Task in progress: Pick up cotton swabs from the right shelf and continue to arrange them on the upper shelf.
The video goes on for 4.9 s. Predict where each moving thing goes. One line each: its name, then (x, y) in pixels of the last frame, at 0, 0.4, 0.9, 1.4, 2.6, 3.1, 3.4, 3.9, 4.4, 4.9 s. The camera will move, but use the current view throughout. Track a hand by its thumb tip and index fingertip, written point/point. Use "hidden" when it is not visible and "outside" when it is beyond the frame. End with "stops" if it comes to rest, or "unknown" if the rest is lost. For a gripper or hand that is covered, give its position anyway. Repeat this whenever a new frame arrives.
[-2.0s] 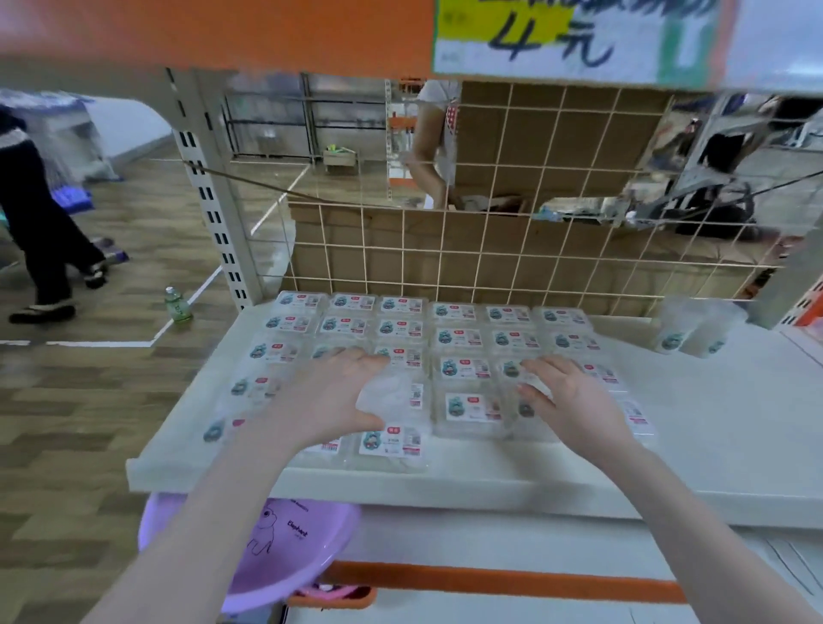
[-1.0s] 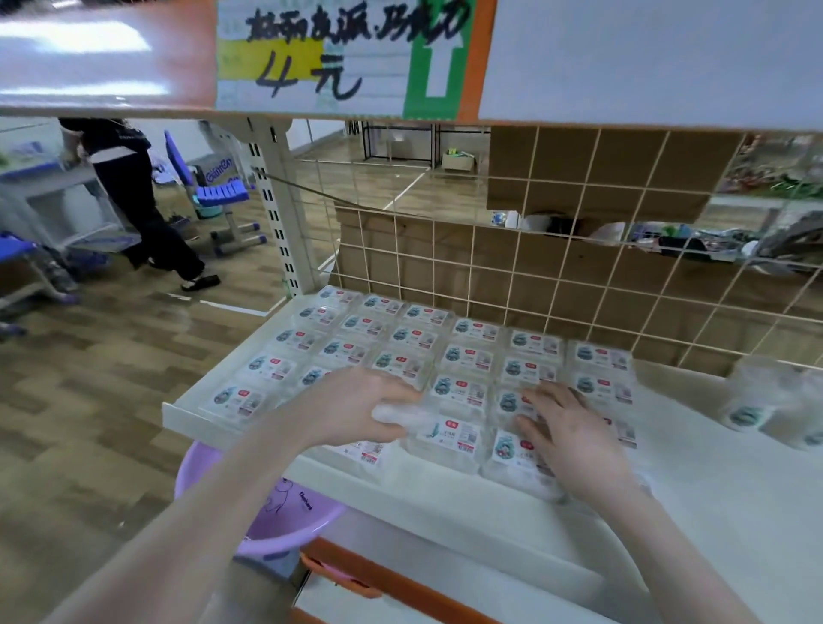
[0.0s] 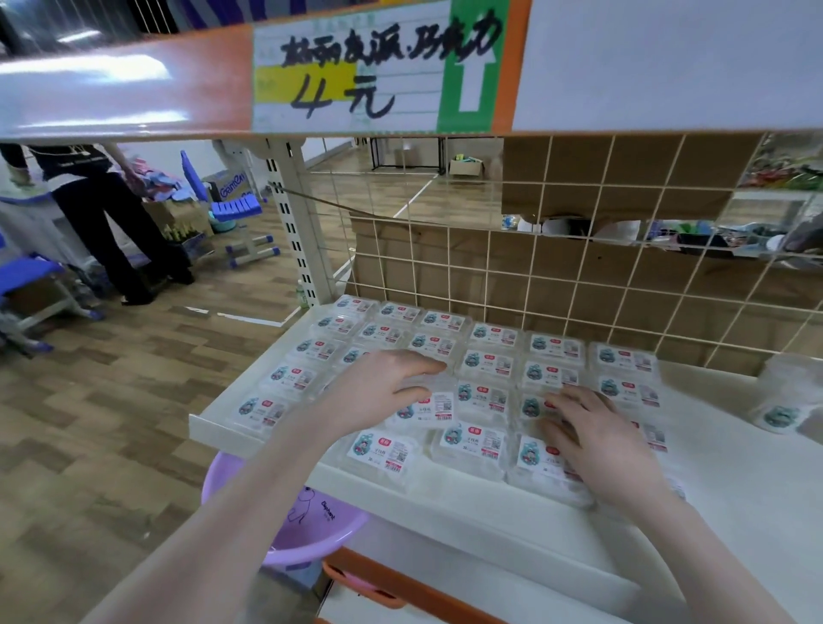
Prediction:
clear cotton swab box: (422, 408) (427, 397) (431, 398) (466, 450) (457, 493) (438, 483) (432, 485) (432, 485) hidden hidden
left hand: (430, 384)/(442, 360) (433, 423)/(435, 355) (432, 420)/(443, 365) (457, 468)/(482, 403) (459, 508)/(482, 440) (462, 499)/(485, 435) (461, 490)/(480, 428) (599, 540)/(612, 470) outside outside
right hand: (542, 419)/(542, 396) (543, 417)/(544, 393) (543, 416)/(545, 391) (542, 416)/(542, 391) (541, 415)/(543, 393) (595, 449)/(613, 436) (661, 526)/(688, 511) outside unknown

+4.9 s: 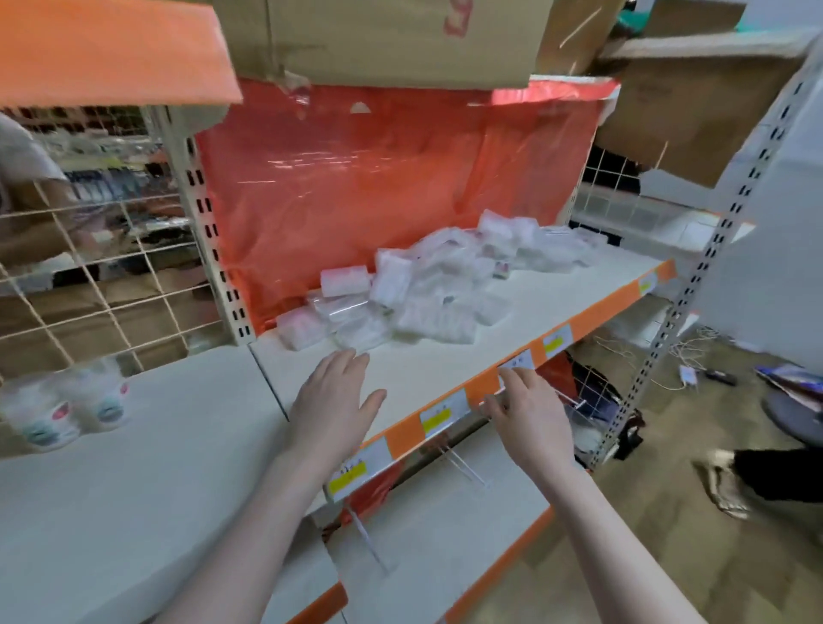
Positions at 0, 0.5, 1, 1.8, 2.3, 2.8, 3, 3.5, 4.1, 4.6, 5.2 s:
clear cotton swab box: (486, 308) (486, 308) (486, 308) (495, 303) (493, 307) (500, 299) (496, 306) (453, 335) (261, 537) outside outside
clear cotton swab box: hidden hidden hidden (434, 307) (430, 310) (437, 326) (442, 332) (381, 386) outside outside outside
left hand: (383, 380)/(365, 343) (452, 317)/(437, 288) (465, 317)/(437, 298) (439, 309)/(424, 294) (441, 314)/(416, 306) (452, 338)/(418, 311) (456, 343)/(418, 313) (398, 403)/(358, 377) outside outside outside
right hand: (493, 394)/(502, 375) (518, 318)/(521, 307) (496, 303)/(497, 293) (508, 311)/(516, 305) (500, 310)/(506, 301) (513, 304)/(515, 294) (510, 310)/(509, 297) (465, 342)/(458, 313) (268, 562)/(279, 508) outside outside

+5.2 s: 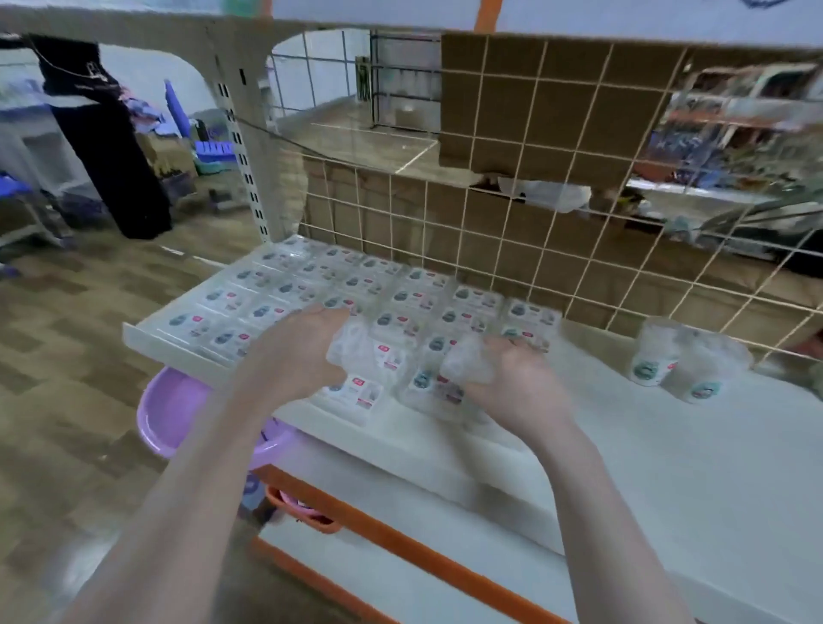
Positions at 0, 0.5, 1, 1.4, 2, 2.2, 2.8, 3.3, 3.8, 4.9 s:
clear cotton swab box: (467, 362) (454, 364) (442, 327) (482, 370) (488, 387) (482, 383) (483, 391) (469, 387) (476, 393) (421, 417)
clear cotton swab box: (350, 345) (354, 331) (339, 325) (351, 334) (372, 347) (371, 346) (364, 343) (359, 343) (371, 348) (356, 350)
left hand: (341, 370)/(348, 304) (339, 341)/(364, 302) (323, 338)/(350, 299) (338, 351)/(363, 301) (359, 367)/(381, 308) (359, 365)/(380, 307) (348, 360)/(374, 312) (346, 361)/(369, 311) (359, 367)/(383, 310) (343, 364)/(374, 312)
right hand: (465, 377)/(479, 346) (441, 380)/(460, 362) (420, 345)/(443, 294) (477, 399)/(507, 351) (479, 405)/(509, 350) (453, 405)/(506, 357) (508, 414)/(455, 346) (439, 390)/(491, 370) (474, 415)/(471, 345) (398, 431)/(430, 379)

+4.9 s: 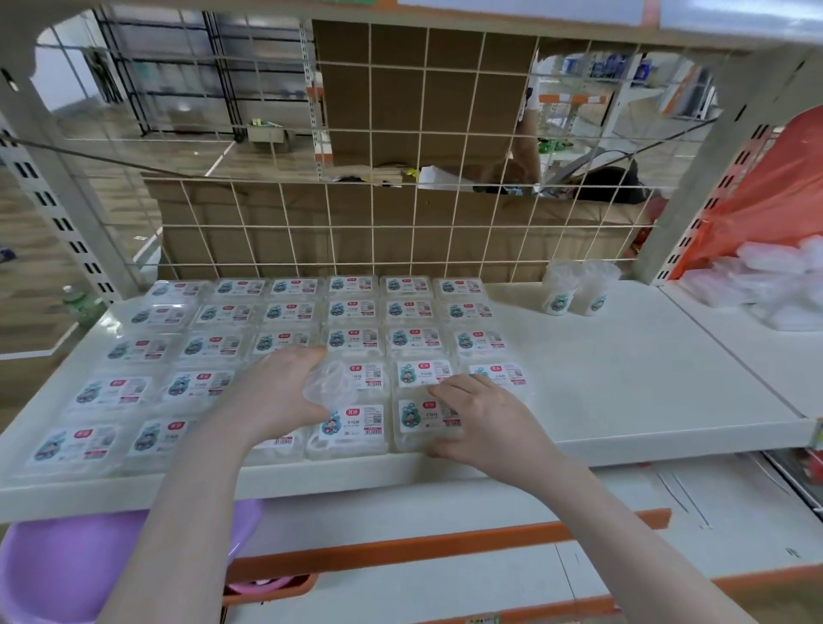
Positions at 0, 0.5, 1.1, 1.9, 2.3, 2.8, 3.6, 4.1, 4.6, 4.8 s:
clear cotton swab box: (331, 385) (337, 383) (480, 376) (512, 374) (487, 358) (491, 350) (497, 363) (504, 368) (509, 379) (504, 382)
left hand: (327, 406)/(330, 338) (325, 403)/(335, 347) (473, 395)/(479, 338) (518, 386)/(510, 350) (493, 338)/(492, 307) (506, 364)/(490, 316) (483, 384)/(517, 333) (526, 393)/(478, 353) (504, 403)/(525, 338) (487, 390)/(524, 350)
right hand: (420, 443)/(421, 380) (452, 432)/(464, 394) (594, 379)/(596, 365) (592, 377)/(589, 361) stops

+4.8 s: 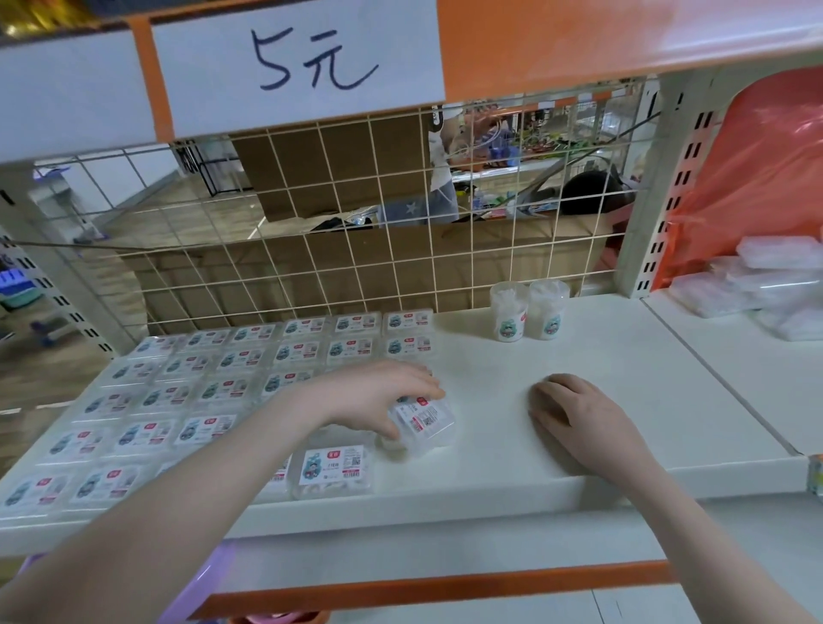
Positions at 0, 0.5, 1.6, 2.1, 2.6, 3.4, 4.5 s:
clear cotton swab box: (422, 421) (429, 443) (418, 459) hidden hidden hidden hidden
left hand: (401, 430)/(446, 386) (439, 470)/(433, 409) (436, 480)/(426, 422) (472, 449)/(471, 400) (742, 503)/(723, 420) outside outside
right hand: (534, 406)/(536, 386) (537, 405)/(540, 388) (546, 405)/(543, 394) (664, 496)/(692, 476) outside outside outside

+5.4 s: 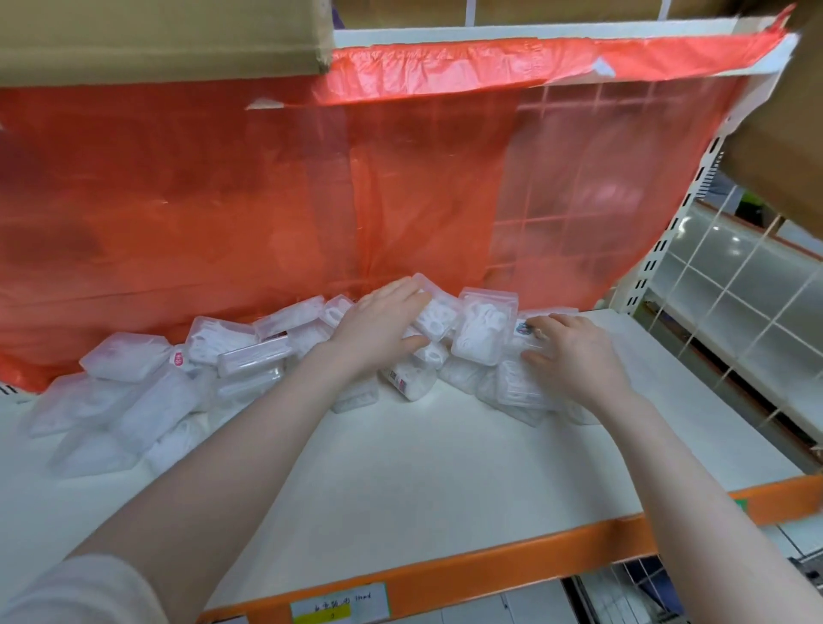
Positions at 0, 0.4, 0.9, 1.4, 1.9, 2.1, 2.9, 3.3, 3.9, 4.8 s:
clear cotton swab box: (435, 310) (439, 318) (437, 312) (376, 383) (261, 446) (126, 508) outside outside outside outside
clear cotton swab box: (535, 327) (537, 327) (535, 334) (507, 366) (392, 409) (273, 465) outside outside outside outside
left hand: (429, 334)/(432, 285) (447, 333)/(455, 284) (460, 325)/(430, 290) (387, 413)/(371, 374) (277, 478)/(270, 392) (139, 550)/(132, 448) outside outside outside outside
right hand: (527, 351)/(529, 326) (525, 350)/(532, 321) (536, 354)/(548, 325) (508, 387)/(519, 351) (393, 432)/(402, 377) (274, 493)/(293, 424) outside outside outside outside

